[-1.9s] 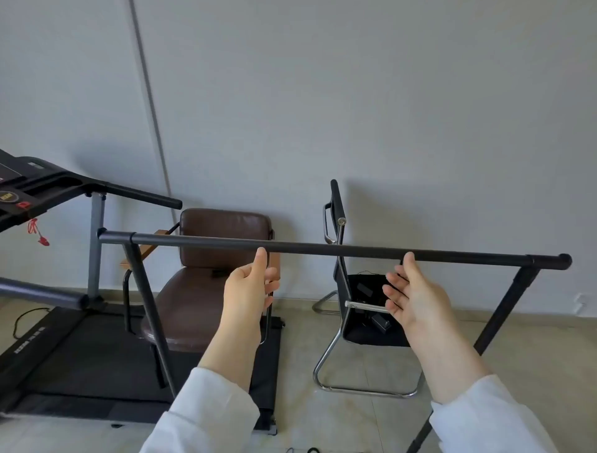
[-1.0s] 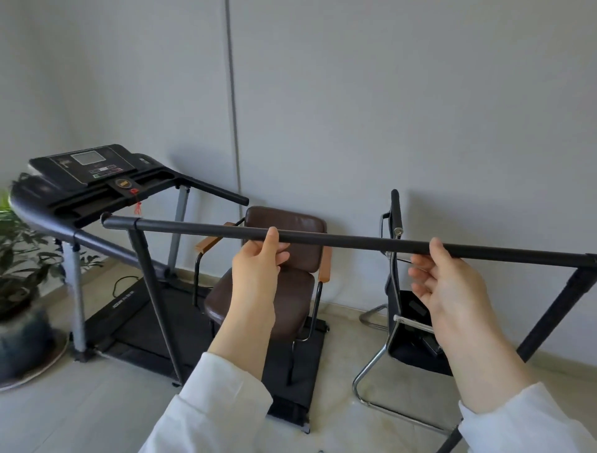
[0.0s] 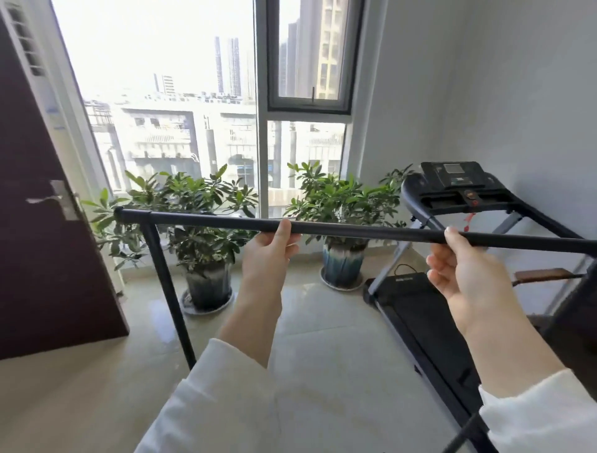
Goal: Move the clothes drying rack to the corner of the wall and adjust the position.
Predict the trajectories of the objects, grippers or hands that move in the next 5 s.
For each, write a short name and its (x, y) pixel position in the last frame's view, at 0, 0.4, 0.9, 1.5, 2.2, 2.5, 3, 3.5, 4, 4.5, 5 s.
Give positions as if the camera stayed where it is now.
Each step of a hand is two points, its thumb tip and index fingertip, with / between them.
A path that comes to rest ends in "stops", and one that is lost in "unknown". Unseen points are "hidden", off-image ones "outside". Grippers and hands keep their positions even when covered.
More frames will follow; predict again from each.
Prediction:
black clothes drying rack: (359, 232) (88, 223) outside hidden hidden hidden hidden hidden hidden hidden hidden
left hand: (287, 217)/(299, 228) (3, 220)/(16, 232) outside unknown
right hand: (447, 227)/(438, 236) (209, 205)/(205, 215) outside unknown

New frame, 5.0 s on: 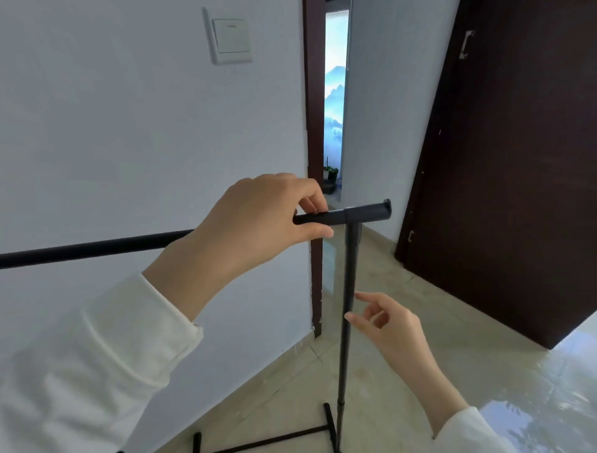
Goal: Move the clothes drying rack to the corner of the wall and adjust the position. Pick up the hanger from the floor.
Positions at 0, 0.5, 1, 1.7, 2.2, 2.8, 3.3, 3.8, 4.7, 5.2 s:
black clothes drying rack: (163, 241) (128, 221) (147, 191) (192, 184) (211, 173) (368, 240) stops
left hand: (335, 225)/(328, 210) (280, 185)/(275, 181) (264, 146)/(258, 146) (284, 141)/(276, 143) (295, 141)/(286, 144) (554, 258)/(559, 259) unknown
right hand: (346, 314)/(353, 293) (317, 269)/(319, 261) (296, 222)/(299, 215) (304, 209)/(307, 205) (317, 208)/(321, 203) (595, 307)/(585, 301) unknown

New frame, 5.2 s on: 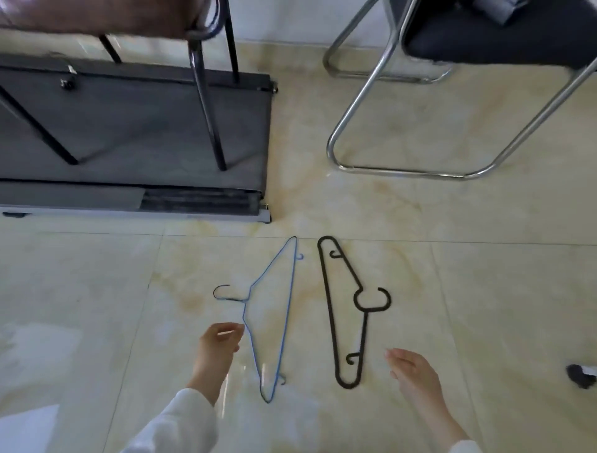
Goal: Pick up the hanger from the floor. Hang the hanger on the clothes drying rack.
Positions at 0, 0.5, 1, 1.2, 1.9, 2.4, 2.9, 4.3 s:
blue wire hanger: (271, 313) (270, 312) (273, 314) (271, 336) hidden hidden hidden hidden
black plastic hanger: (346, 309) (344, 312) (352, 325) (373, 345) hidden hidden hidden hidden
left hand: (243, 325)/(242, 328) (246, 316)/(241, 316) (265, 314)/(265, 320) (282, 319)/(280, 328) unknown
right hand: (382, 352)/(388, 355) (357, 325)/(366, 325) (363, 337)/(363, 339) (387, 354)/(386, 354) unknown

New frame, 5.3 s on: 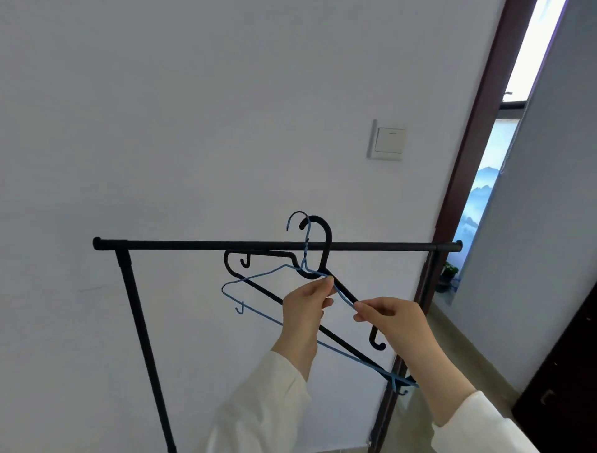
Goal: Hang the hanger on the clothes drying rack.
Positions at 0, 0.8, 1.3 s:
blue wire hanger: (306, 310) (306, 306) (311, 321)
black plastic hanger: (319, 297) (321, 296) (331, 304)
left hand: (331, 277)/(334, 279) (323, 281)/(330, 288) (319, 294)/(326, 298)

